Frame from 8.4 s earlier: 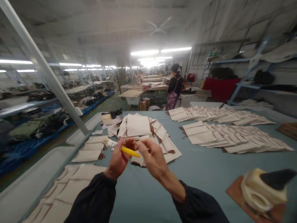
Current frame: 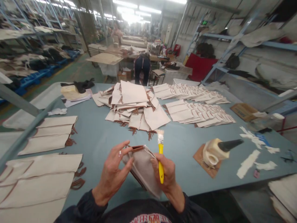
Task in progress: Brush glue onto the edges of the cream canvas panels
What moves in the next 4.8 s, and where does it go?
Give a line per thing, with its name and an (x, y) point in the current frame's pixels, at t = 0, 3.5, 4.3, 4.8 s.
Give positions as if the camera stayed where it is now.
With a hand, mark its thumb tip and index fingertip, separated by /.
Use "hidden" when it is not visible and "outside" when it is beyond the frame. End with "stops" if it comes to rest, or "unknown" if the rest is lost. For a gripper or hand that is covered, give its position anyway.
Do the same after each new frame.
yellow-handled glue brush: (161, 157) (231, 176) (172, 192) (172, 203)
cream canvas pouch with brown trim: (144, 168) (157, 167) (133, 181) (137, 182)
left hand: (131, 158)/(133, 149) (144, 161)/(144, 161) (127, 198)/(132, 212) (133, 201)/(136, 220)
right hand: (154, 160)/(151, 160) (233, 173)/(232, 176) (178, 177)/(171, 186) (180, 187)/(173, 198)

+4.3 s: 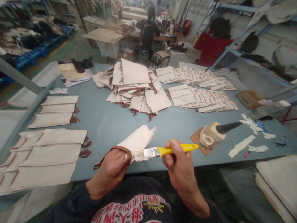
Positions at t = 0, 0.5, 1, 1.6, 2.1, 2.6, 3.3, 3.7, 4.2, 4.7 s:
yellow-handled glue brush: (166, 151) (166, 160) (177, 154) (176, 150) (185, 137) (179, 132) (190, 129) (189, 140) (183, 135) (178, 138)
cream canvas pouch with brown trim: (132, 145) (136, 145) (143, 142) (144, 142) (152, 151) (151, 146) (157, 144) (160, 142) (154, 140) (150, 142)
left hand: (126, 157)/(131, 166) (131, 159)/(134, 171) (138, 156)/(141, 166) (140, 152)/(141, 162) (147, 140)/(150, 139) (151, 140)/(150, 142) (153, 132)/(150, 138) (159, 126)/(155, 135) (156, 124)/(154, 131) (152, 128)/(152, 128)
right hand: (173, 138)/(166, 148) (174, 148)/(167, 158) (183, 143)/(175, 152) (180, 139)/(175, 149) (195, 131)/(183, 138) (177, 137)/(172, 133) (196, 129)/(185, 129) (186, 144)/(177, 140) (179, 141)/(171, 139) (183, 147)/(173, 144)

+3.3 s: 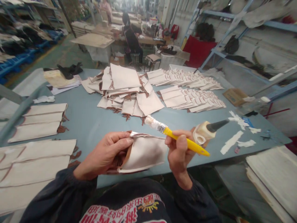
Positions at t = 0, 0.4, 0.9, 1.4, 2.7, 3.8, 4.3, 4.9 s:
yellow-handled glue brush: (174, 135) (169, 149) (162, 145) (157, 149) (174, 167) (175, 160) (174, 180) (166, 165)
cream canvas pouch with brown trim: (142, 153) (142, 152) (136, 150) (134, 152) (130, 168) (132, 176) (135, 182) (134, 181)
left hand: (137, 141)/(136, 146) (140, 136)/(138, 144) (137, 135)/(137, 140) (133, 138)/(137, 137) (127, 172)/(124, 184) (129, 164)/(134, 154) (131, 170)/(138, 159) (132, 167)/(140, 157)
right hand: (179, 134)/(170, 135) (166, 153)/(158, 150) (158, 151)/(151, 149) (161, 158)/(153, 155) (177, 159)/(168, 165) (182, 151)/(172, 160) (167, 181)/(157, 178) (159, 164)/(153, 161)

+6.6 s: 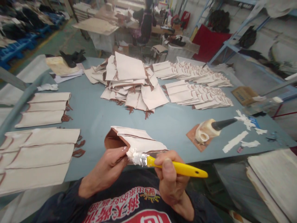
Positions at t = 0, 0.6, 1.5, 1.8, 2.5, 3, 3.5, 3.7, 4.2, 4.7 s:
yellow-handled glue brush: (163, 164) (180, 149) (160, 157) (153, 134) (171, 156) (154, 160) (173, 150) (173, 152) (167, 151) (163, 148)
cream canvas pouch with brown trim: (135, 146) (145, 166) (139, 161) (138, 162) (135, 160) (134, 147) (133, 150) (140, 154) (141, 161) (139, 161)
left hand: (131, 156)/(131, 164) (136, 145)/(140, 147) (135, 145)/(137, 148) (135, 147)/(141, 148) (126, 161)/(126, 171) (124, 159)/(127, 169) (129, 149)/(125, 157) (131, 148)/(129, 151) (130, 154)/(126, 158) (126, 151)/(127, 154)
right hand: (166, 157)/(156, 164) (182, 143)/(171, 151) (158, 158)/(150, 158) (152, 134)/(147, 132) (174, 146)/(163, 152) (157, 155)/(148, 161) (179, 145)/(167, 153) (179, 144)/(166, 152) (165, 147)/(157, 150) (158, 148)/(150, 148)

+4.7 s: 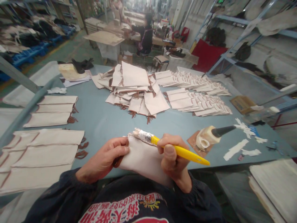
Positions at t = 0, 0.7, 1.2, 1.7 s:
yellow-handled glue brush: (167, 146) (169, 151) (175, 146) (164, 149)
cream canvas pouch with brown trim: (144, 159) (139, 153) (130, 132) (131, 132)
left hand: (133, 149)/(133, 153) (127, 145)/(132, 145) (124, 147)/(126, 157) (123, 149)/(126, 157)
right hand: (162, 146)/(155, 146) (163, 150)/(155, 150) (174, 140)/(165, 144) (158, 147)/(150, 151)

